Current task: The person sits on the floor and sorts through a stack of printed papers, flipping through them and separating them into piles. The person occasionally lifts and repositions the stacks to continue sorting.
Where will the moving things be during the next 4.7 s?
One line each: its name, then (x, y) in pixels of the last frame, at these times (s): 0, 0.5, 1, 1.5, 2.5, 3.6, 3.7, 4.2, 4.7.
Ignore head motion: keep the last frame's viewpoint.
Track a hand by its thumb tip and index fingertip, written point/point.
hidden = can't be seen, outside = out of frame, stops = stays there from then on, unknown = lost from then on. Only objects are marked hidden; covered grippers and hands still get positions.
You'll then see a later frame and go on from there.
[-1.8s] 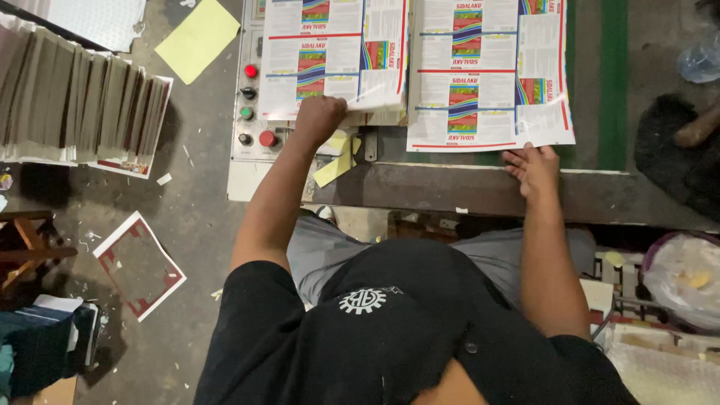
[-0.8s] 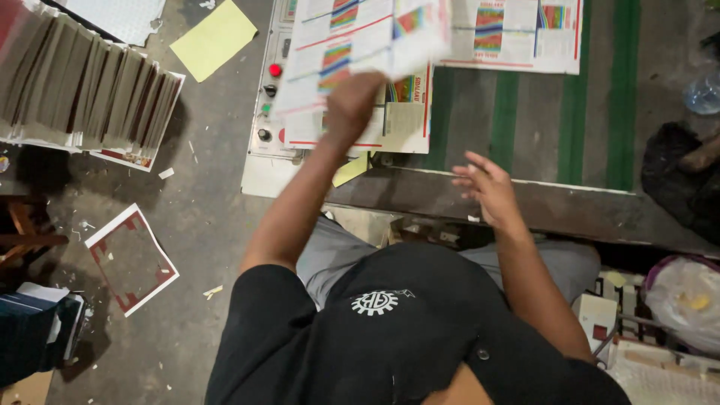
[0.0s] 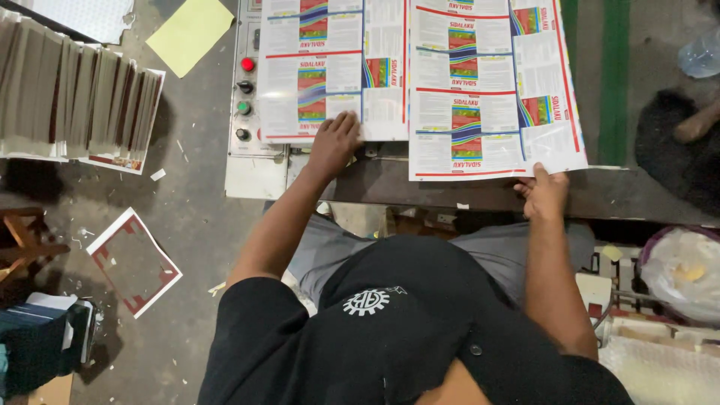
printed label sheet: (493, 81) (500, 20) outside outside hidden hidden hidden hidden hidden
printed label sheet: (334, 54) (332, 40) (333, 23) (401, 64) (492, 24) outside outside hidden hidden
printed label sheet: hidden hidden hidden (305, 58) (324, 40) (398, 50) (417, 52) (502, 53) (499, 6)
printed label sheet: hidden hidden hidden hidden hidden (297, 47) (297, 47) (334, 36) (332, 25)
left hand: (358, 140)/(357, 120) (345, 135)/(341, 133) (309, 91)/(307, 94) (440, 171)/(440, 150) (334, 150)/(331, 125) (414, 158)/(419, 142) (418, 164)/(420, 146) (339, 140)/(341, 121) (337, 122)/(323, 126)
right hand: (538, 162)/(535, 158) (532, 104)/(531, 98) (502, 143)/(505, 133) (442, 154)/(426, 153) (533, 99)/(530, 93) (436, 148)/(427, 146) (457, 145)/(454, 140) (539, 142)/(535, 139) (532, 89)/(531, 85)

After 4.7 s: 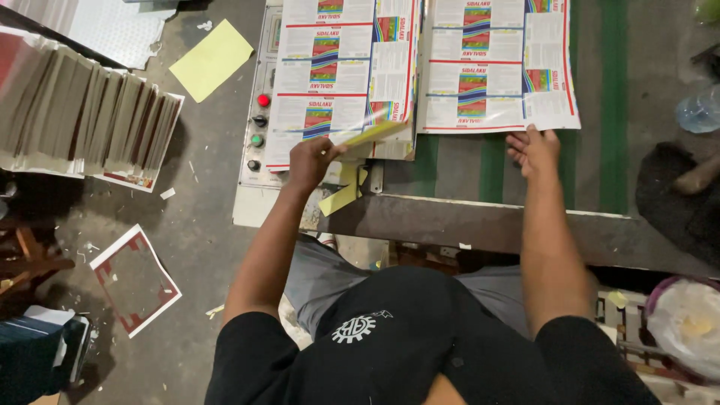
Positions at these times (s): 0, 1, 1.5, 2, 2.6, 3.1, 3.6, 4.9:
printed label sheet: (498, 51) (507, 34) hidden hidden hidden hidden hidden hidden
printed label sheet: (343, 65) (357, 75) (350, 64) (470, 79) (518, 22) outside outside hidden
printed label sheet: hidden hidden (391, 108) (348, 88) (352, 58) (344, 12) outside outside
left hand: (343, 149)/(330, 152) (353, 162)/(356, 146) (338, 117)/(338, 110) (403, 169)/(402, 154) (340, 149)/(341, 142) (332, 114)/(338, 101) (333, 101)/(338, 90) (341, 115)/(343, 109)
right hand: (530, 126)/(529, 121) (462, 184)/(458, 175) (458, 162)/(455, 149) (510, 155)/(508, 151) (540, 108)/(538, 105) (521, 10)/(521, 4) (472, 52)/(473, 45) (516, 2)/(521, 1)

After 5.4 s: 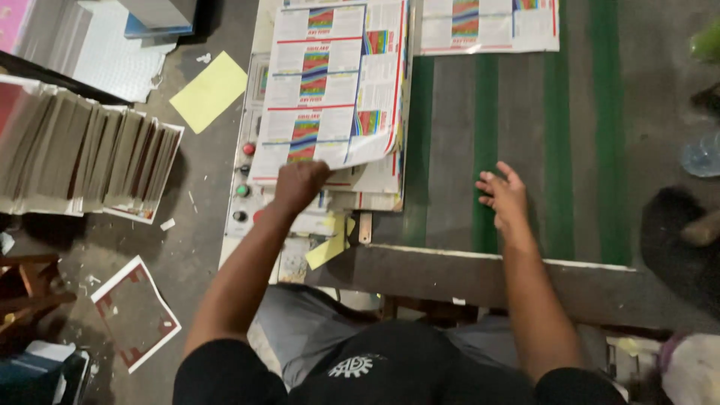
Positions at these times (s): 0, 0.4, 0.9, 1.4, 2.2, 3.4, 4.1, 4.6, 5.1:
printed label sheet: (330, 84) (349, 132) (490, 112) (488, 19) (498, 18) hidden hidden hidden hidden
printed label sheet: hidden hidden (332, 121) (326, 93) (337, 82) (506, 47) outside outside outside
left hand: (329, 172)/(322, 175) (372, 189)/(375, 180) (343, 215)/(340, 190) (323, 185)/(329, 177) (326, 161)/(324, 162) (232, 214)/(224, 217) (234, 216)/(225, 217) (235, 209)/(224, 211) (238, 214)/(228, 214)
right hand: (488, 174)/(499, 162) (417, 192)/(415, 177) (520, 174)/(524, 165) (517, 79)/(519, 74) (434, 180)/(436, 166) (547, 111)/(549, 104) (537, 30)/(533, 35) (490, 116)/(504, 97) (451, 208)/(460, 189)

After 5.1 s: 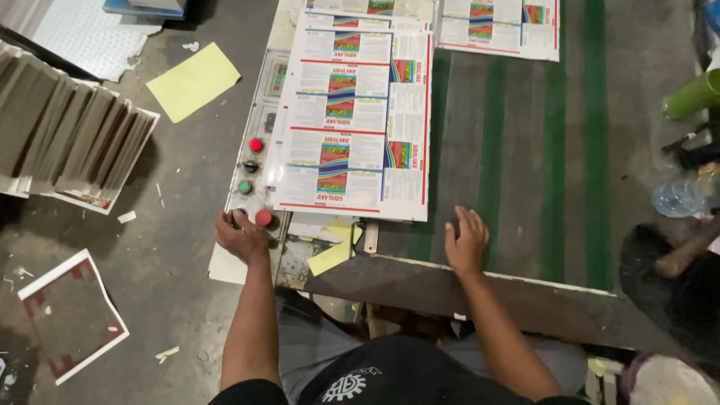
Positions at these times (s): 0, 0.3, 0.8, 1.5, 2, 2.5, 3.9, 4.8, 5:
stack of printed label sheets: (354, 121) (354, 121) (354, 121) (354, 121) (354, 121) (354, 121) (350, 115) (369, 170) (376, 179)
printed label sheet: (498, 17) (498, 17) (498, 17) (502, 18) (503, 7) outside stops
left hand: (237, 212)/(225, 211) (236, 213)/(225, 212) (237, 209)/(228, 208) (243, 196)/(236, 195) (237, 198)/(229, 197) (218, 221)/(215, 218) (292, 189)/(268, 171) (300, 175)/(289, 186) (290, 152)/(305, 172)
right hand: (451, 225)/(460, 208) (442, 240)/(452, 223) (464, 114)/(484, 93) (463, 44)/(485, 31) (454, 154)/(467, 141) (390, 214)/(393, 195) (417, 247)/(435, 224) (437, 227)/(445, 221) (450, 221)/(443, 229)

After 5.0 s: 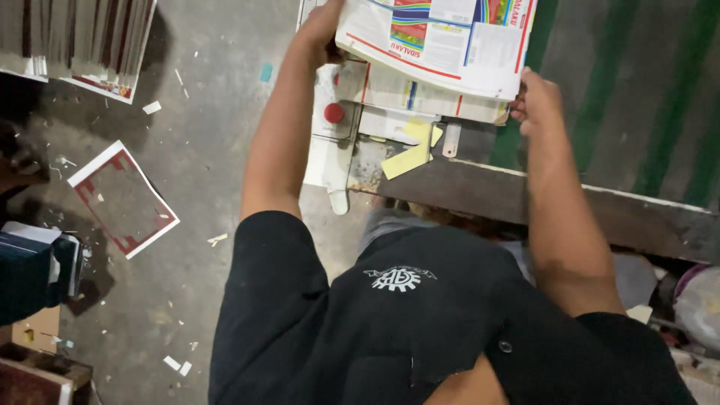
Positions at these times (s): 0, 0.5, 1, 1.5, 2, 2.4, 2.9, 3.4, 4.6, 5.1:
stack of printed label sheets: (433, 32) (443, 13) outside outside outside outside outside outside outside outside
left hand: outside/(358, 19) outside outside outside outside outside outside outside outside outside
right hand: (525, 69)/(514, 81) (566, 7)/(531, 3) outside outside outside outside outside outside outside outside

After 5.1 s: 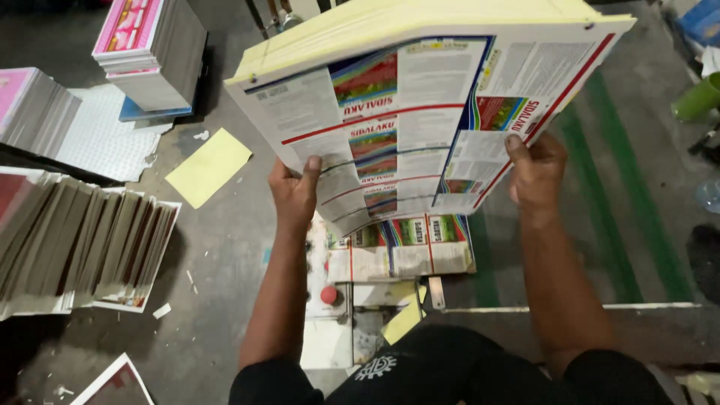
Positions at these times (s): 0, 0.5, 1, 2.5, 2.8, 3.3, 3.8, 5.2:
stack of printed label sheets: (411, 124) (420, 147) (425, 141) (408, 160) (396, 178) (389, 165) (392, 174) hidden
left hand: (315, 158)/(313, 147) (316, 171)/(318, 165) (330, 172)/(320, 160) (308, 157)/(305, 157) (326, 127)/(323, 143) (337, 137)/(325, 156) (413, 260)/(388, 222) unknown
right hand: (512, 141)/(514, 133) (524, 155)/(526, 159) (517, 158)/(525, 148) (503, 141)/(511, 138) (456, 132)/(461, 137) (434, 137)/(437, 141) (431, 144)/(441, 147) (485, 287)/(481, 279)

